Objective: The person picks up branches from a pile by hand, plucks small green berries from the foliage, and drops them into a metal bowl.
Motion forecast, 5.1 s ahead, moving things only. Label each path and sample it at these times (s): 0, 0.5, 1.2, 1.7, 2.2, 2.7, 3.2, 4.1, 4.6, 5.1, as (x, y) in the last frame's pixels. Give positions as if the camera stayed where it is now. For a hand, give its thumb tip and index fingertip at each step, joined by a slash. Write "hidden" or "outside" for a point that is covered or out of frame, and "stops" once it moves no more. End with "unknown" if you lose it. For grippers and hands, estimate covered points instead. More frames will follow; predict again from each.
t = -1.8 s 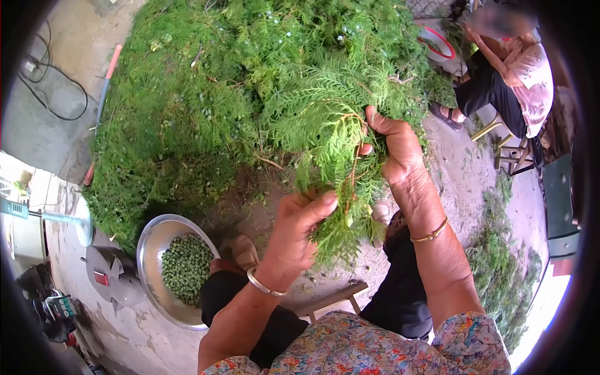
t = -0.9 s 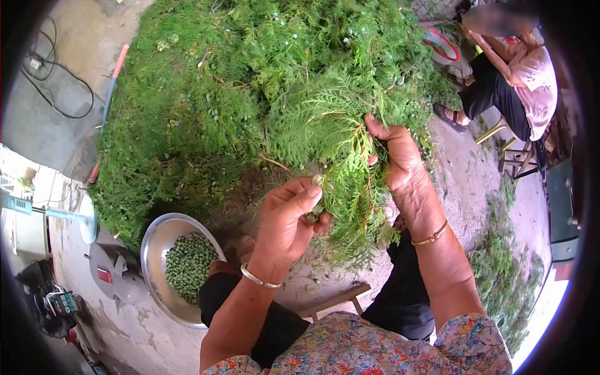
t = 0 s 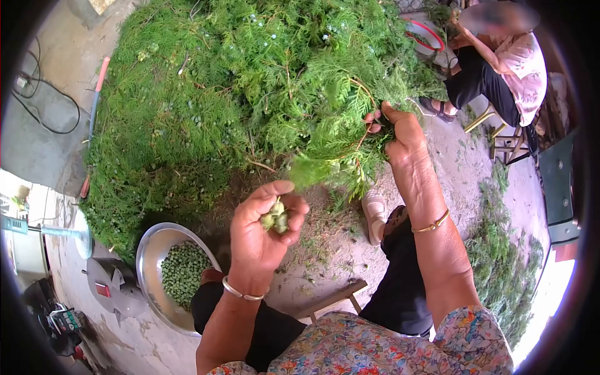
leafy cypress branch with thick stem: (347, 131) (338, 139) (347, 130) (333, 142) (331, 145) (331, 145) (328, 124) (344, 117) (333, 127) (336, 104)
handful of green berries: (275, 217) (299, 221) (303, 235) (301, 223) (299, 212) (314, 231) (315, 231) (207, 239) hidden hidden
left hand: (271, 194)/(290, 194) (304, 196)/(304, 184) (308, 214)/(319, 212) (318, 195)/(308, 188) (296, 189)/(308, 191) (321, 201)/(330, 211) (325, 207)/(326, 207) (206, 208)/(212, 205) (166, 273)/(144, 271) (334, 180)/(299, 128)
right hand: (386, 104)/(380, 105) (363, 110)/(357, 115) (385, 103)/(378, 106) (361, 110)/(350, 115) (346, 120)/(340, 124) (346, 121)/(339, 125) (361, 111)/(349, 112) (378, 96)/(364, 96) (367, 96)/(347, 98) (353, 104)/(311, 120)

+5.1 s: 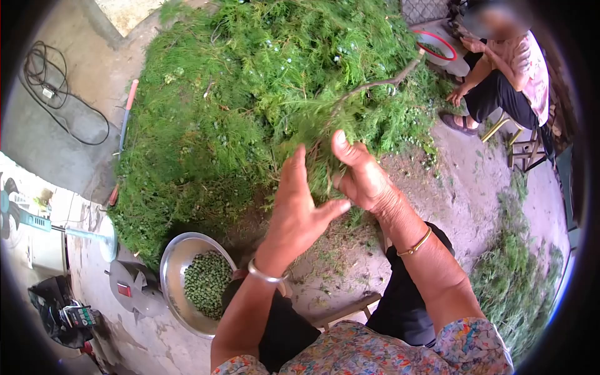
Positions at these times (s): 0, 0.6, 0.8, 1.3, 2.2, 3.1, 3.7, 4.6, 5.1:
leafy cypress branch with thick stem: (330, 127) (311, 170) (319, 173) (338, 153) (349, 150) (312, 148) (273, 178) (308, 205) (324, 231)
left hand: (333, 192)/(301, 148) (311, 204)/(321, 179) (323, 202)/(325, 185) (298, 195)/(291, 187) (327, 225)/(325, 222) (254, 213)/(240, 188) (238, 169)/(239, 166) (296, 207)/(290, 210) (313, 227)/(309, 228)
right hand: (340, 126)/(312, 141) (324, 158)/(335, 166) (311, 181)/(320, 179) (339, 143)/(343, 146) (359, 131)/(359, 132) (315, 173)/(317, 170) (329, 194)/(331, 189) (335, 185)/(323, 159) (337, 213)/(335, 202)

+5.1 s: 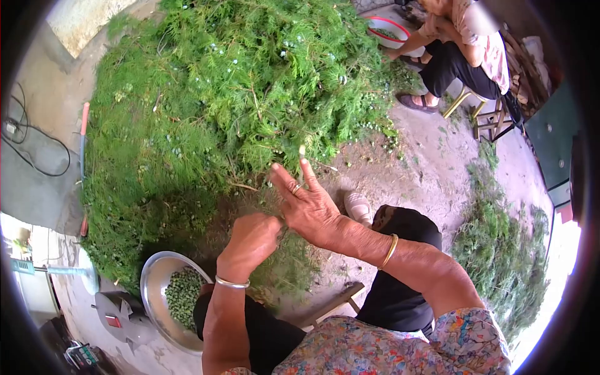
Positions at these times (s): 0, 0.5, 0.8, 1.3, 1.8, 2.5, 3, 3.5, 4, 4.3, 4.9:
leafy cypress branch with thick stem: (286, 234) (411, 152) hidden hidden hidden hidden hidden hidden hidden hidden hidden
thin wispy cypress branch: hidden hidden hidden hidden hidden hidden hidden hidden (320, 148) (274, 127) (305, 137)
bright green cypress sprig: hidden hidden hidden hidden hidden (313, 137) (306, 194) (275, 207) stops
left hand: (275, 231)/(271, 232) (244, 211)/(231, 198) (239, 212)/(226, 208) (283, 221)/(275, 214) (310, 152)/(297, 127) (292, 183)/(294, 170) (256, 242)/(257, 230) (328, 169)/(321, 167) (300, 178)/(302, 166) (271, 179)/(262, 156) (314, 220)/(298, 196)
right hand: (296, 213)/(293, 203) (448, 177)/(455, 181) (518, 256)/(525, 252) (326, 211)/(324, 192) (348, 204)/(345, 179) (346, 207)/(347, 187) (354, 254)/(351, 230) (327, 243)/(318, 220) (318, 236)/(320, 216) (307, 164)/(311, 158) (289, 150)/(288, 147)

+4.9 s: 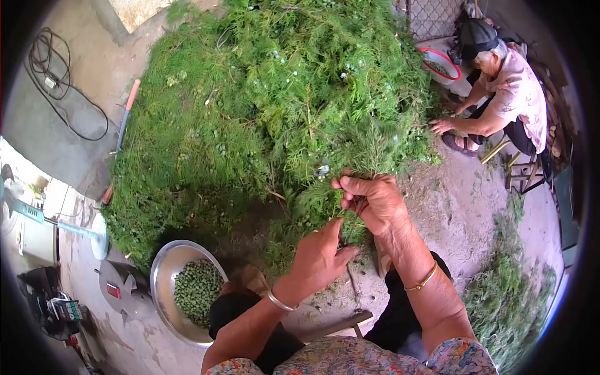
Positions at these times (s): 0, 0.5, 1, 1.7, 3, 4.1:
thin wispy cypress branch: (361, 169) (342, 177) (334, 182) (336, 185) (331, 184) (338, 172)
small bunch of blue-green berries: hidden (294, 187) (283, 191) (254, 192) (275, 217) hidden
left hand: (351, 247)/(341, 222) (288, 197)/(292, 190) (305, 206)/(291, 185) (247, 186)/(251, 179) (266, 189)/(286, 190) (255, 188)/(256, 187)
right hand: (345, 178)/(343, 174) (329, 199)/(325, 194) (317, 204)/(316, 206) (331, 212)/(333, 213) (319, 217)/(321, 209) (337, 207)/(337, 205)

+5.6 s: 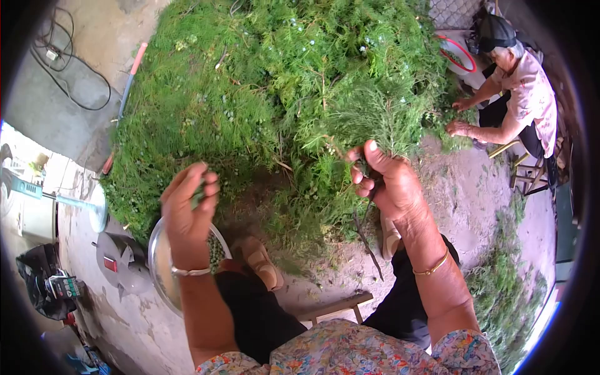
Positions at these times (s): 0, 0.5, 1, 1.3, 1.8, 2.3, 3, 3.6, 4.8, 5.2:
thin wispy cypress branch: (370, 136) (336, 146) (308, 183) (317, 193) (332, 201) (297, 181) (260, 158) (377, 98) (365, 157) (367, 166)
left hand: (196, 172)/(203, 169) (243, 201)/(228, 176) (288, 157)/(286, 165) (315, 171)/(316, 174) (328, 180)/(325, 188) (296, 167)/(300, 177) (222, 147)/(232, 146) (305, 190)/(295, 155) (300, 210)/(292, 194) (294, 193)/(286, 202)
right hand: (366, 143)/(352, 157) (327, 182)/(333, 187) (309, 225)/(330, 208) (341, 161)/(352, 146) (368, 132)/(361, 145) (182, 232)/(197, 180) (329, 219)/(326, 227) (383, 186)/(367, 197) (423, 167)/(415, 162) (454, 166)/(446, 159)

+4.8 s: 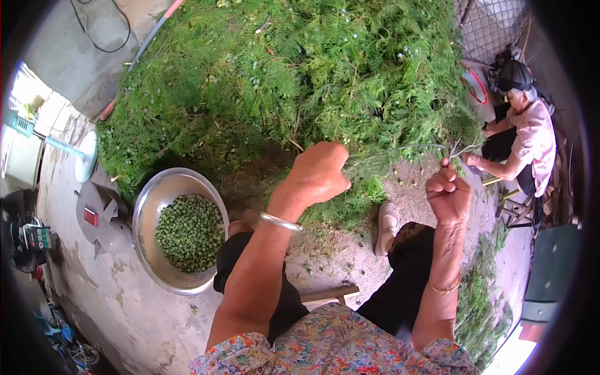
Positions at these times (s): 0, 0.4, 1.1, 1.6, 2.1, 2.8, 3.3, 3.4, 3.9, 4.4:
thin wispy cypress branch: (408, 145) (398, 156) hidden hidden hidden hidden hidden hidden hidden hidden
bright green cypress sprig: (342, 199) (342, 199) (342, 199) (342, 199) (355, 186) (420, 137) (408, 137) (406, 139) (404, 145) (413, 139)
left hand: (340, 181)/(333, 165) (343, 161)/(335, 168) (324, 157)/(308, 155) (307, 217)/(297, 214) (334, 214)/(335, 202) (385, 166)/(388, 165) (366, 160)/(367, 160) (343, 137)/(344, 139) (367, 152)/(367, 146) (387, 174)/(379, 158)
right hand: (449, 167)/(443, 161) (471, 172)/(466, 165) (519, 286)/(506, 285) (477, 179)/(466, 171) (437, 163)/(427, 166) (397, 159)/(392, 161) (407, 147)/(405, 150) (408, 148)/(405, 156) (404, 157)/(402, 158) (386, 172)/(381, 172)

